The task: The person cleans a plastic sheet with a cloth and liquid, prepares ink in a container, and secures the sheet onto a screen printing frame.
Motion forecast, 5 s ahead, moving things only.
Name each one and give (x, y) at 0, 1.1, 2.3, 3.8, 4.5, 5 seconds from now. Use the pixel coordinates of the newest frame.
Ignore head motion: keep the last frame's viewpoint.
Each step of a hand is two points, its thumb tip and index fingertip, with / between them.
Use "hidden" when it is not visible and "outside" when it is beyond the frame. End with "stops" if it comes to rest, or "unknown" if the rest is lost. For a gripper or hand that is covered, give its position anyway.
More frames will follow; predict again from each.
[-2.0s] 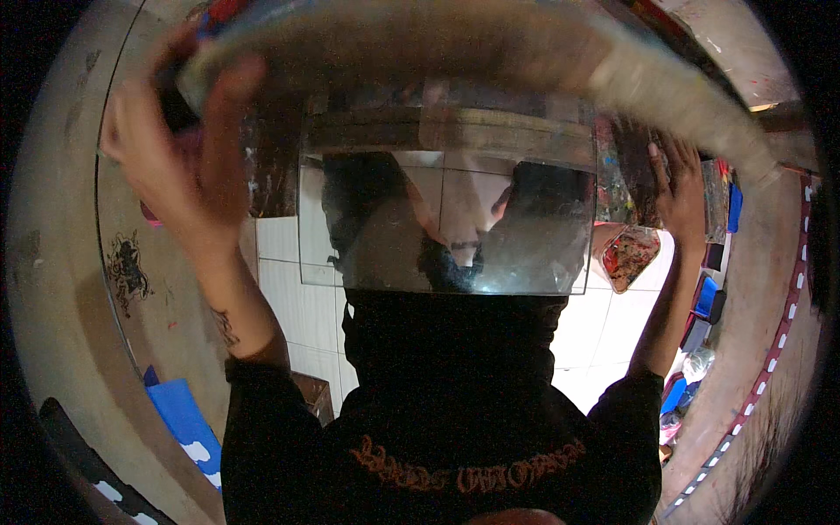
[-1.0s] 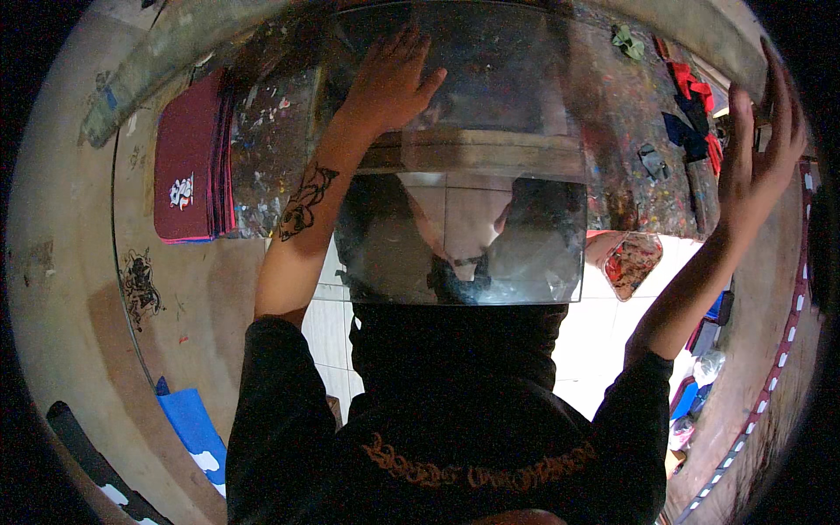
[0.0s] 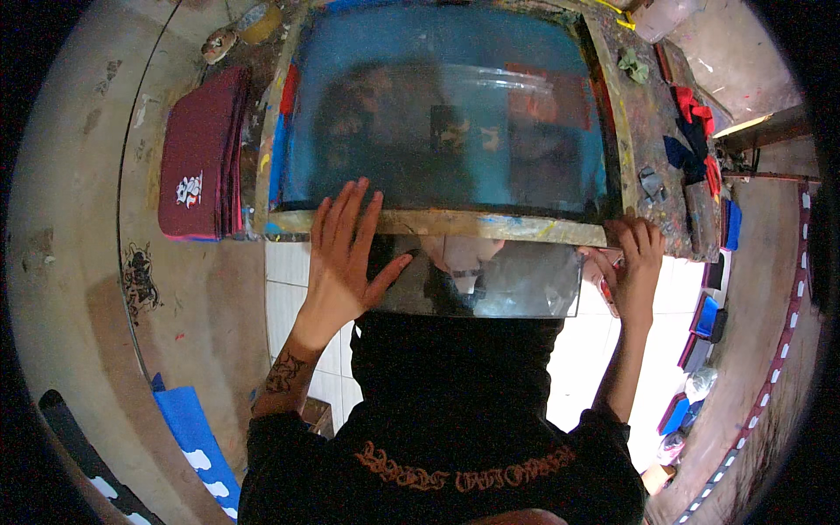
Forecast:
small green cloth: (634, 64) (634, 64) (628, 69) (678, 76) (652, 83) hidden
left hand: (400, 258)/(378, 195) (381, 232)/(379, 199) (616, 86)/(605, 67) (619, 92)/(619, 85) (622, 87)/(619, 80) (615, 71)/(609, 68)
right hand: (590, 249)/(617, 222) (621, 160)/(632, 133) (625, 79)/(630, 66) (678, 90)/(676, 85) (653, 84)/(641, 81) (652, 68)/(643, 72)

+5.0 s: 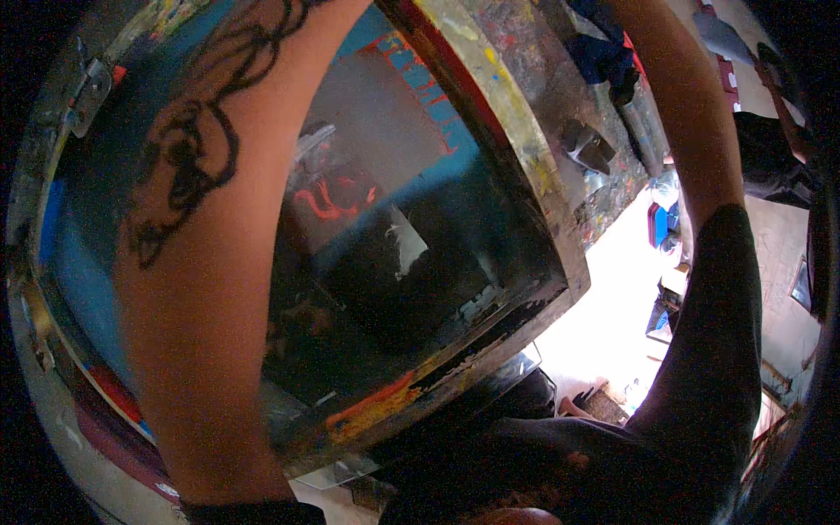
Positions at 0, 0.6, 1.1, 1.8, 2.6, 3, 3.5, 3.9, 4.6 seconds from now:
small blue-gray cloth scrap: (587, 147) (587, 147) (587, 147) (587, 147) (587, 147) (587, 147) (567, 138) (568, 133) (613, 148)
left hand: outside outside outside outside outside (517, 113)/(508, 57) (531, 162)/(532, 101) (531, 162)/(534, 103) (548, 197)/(552, 146)
right hand: outside outside outside outside outside (545, 12)/(569, 19) (563, 140)/(570, 122) (564, 137)/(559, 112) (618, 139)/(608, 125)

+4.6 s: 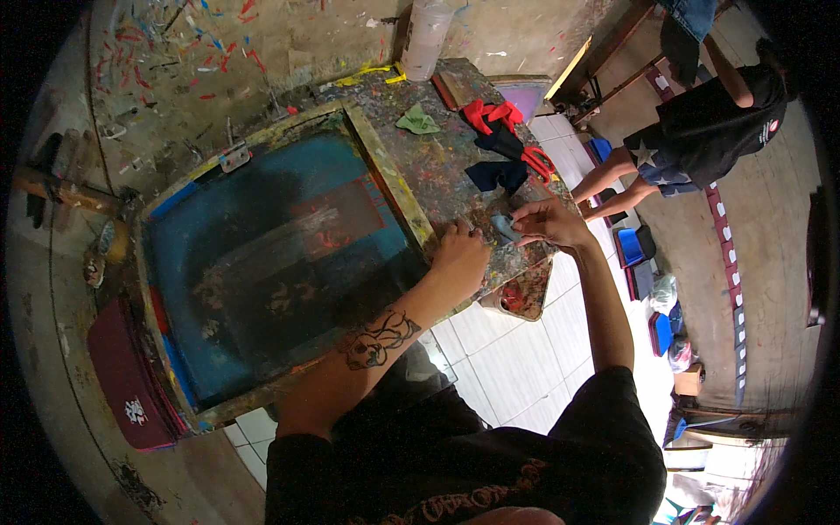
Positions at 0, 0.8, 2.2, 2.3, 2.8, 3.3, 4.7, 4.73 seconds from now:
small blue-gray cloth scrap: (504, 228) (485, 229) (481, 226) (480, 227) (531, 213) (494, 234) (488, 246) (488, 246)
left hand: (470, 271)/(473, 239) (497, 291)/(478, 265) (487, 283)/(482, 268) (486, 285)/(481, 269) (482, 291)/(482, 266) (483, 286)/(482, 266) (491, 282)/(483, 263) (492, 283)/(483, 264)
right hand: (518, 225)/(513, 219) (499, 231)/(490, 224) (496, 231)/(489, 224) (496, 232)/(489, 224) (539, 213)/(534, 211) (506, 230)/(503, 227) (498, 241)/(494, 230) (498, 241)/(494, 230)

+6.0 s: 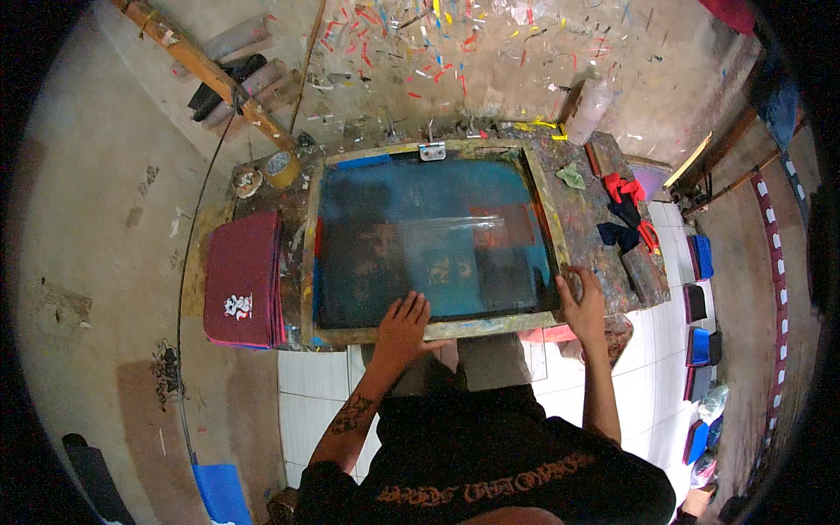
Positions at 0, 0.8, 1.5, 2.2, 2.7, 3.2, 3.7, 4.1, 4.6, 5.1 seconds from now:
wooden screen printing frame with blue mesh: (433, 239) (432, 90) (440, 115) (442, 104) (448, 104) (448, 109) (465, 94) (445, 87) (439, 86) (435, 85)
red rag: (614, 185) (614, 185) (614, 185) (614, 185) (614, 185) (614, 185) (615, 185) (597, 152) (482, 220) (473, 225)
left hand: (447, 343)/(423, 304) (422, 58)/(394, 31) (428, 119)/(396, 70) (428, 104)/(396, 57) (426, 106)/(395, 56) (425, 109)/(392, 60) (417, 80)/(386, 35) (419, 71)/(391, 31) (419, 63)/(393, 24) (424, 60)/(395, 21)
right hand: (565, 277)/(574, 268) (448, 322)/(447, 301) (445, 291)/(452, 281) (447, 251)/(468, 223) (443, 259)/(461, 235) (444, 260)/(452, 244) (616, 191)/(628, 183) (594, 156)/(600, 153) (480, 252)/(464, 239) (477, 264)/(461, 247)

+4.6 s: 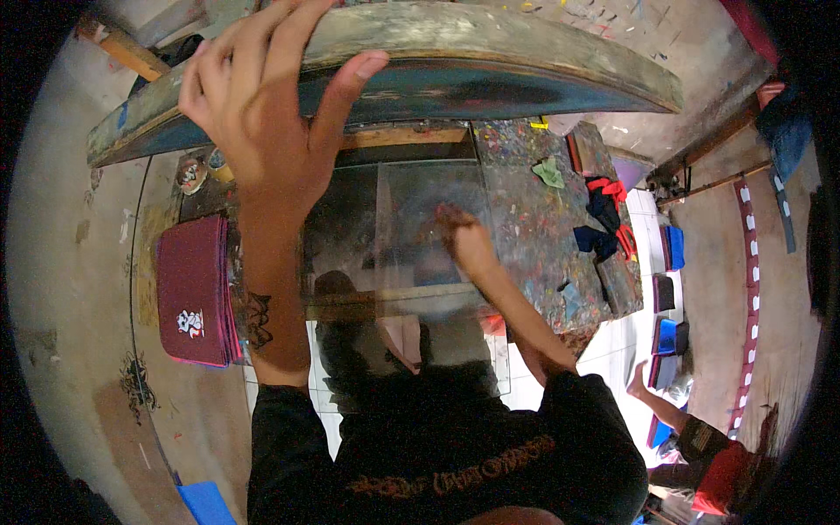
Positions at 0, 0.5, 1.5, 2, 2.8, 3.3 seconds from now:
wooden screen printing frame with blue mesh: (400, 72) (396, 70) (399, 248) stops
red rag: (446, 217) (436, 217) (440, 321) (442, 387) (575, 184) (575, 184)
left hand: (365, 53)/outside (372, 50)/outside (397, 361)/(373, 333) (400, 358)/(377, 319) (411, 349)/(382, 284) (376, 322)/(362, 266)
right hand: (442, 252)/(425, 237) (440, 260)/(423, 241) (363, 384)/(347, 374) (451, 387)/(439, 376) (546, 359)/(552, 358) (521, 441)/(501, 450)

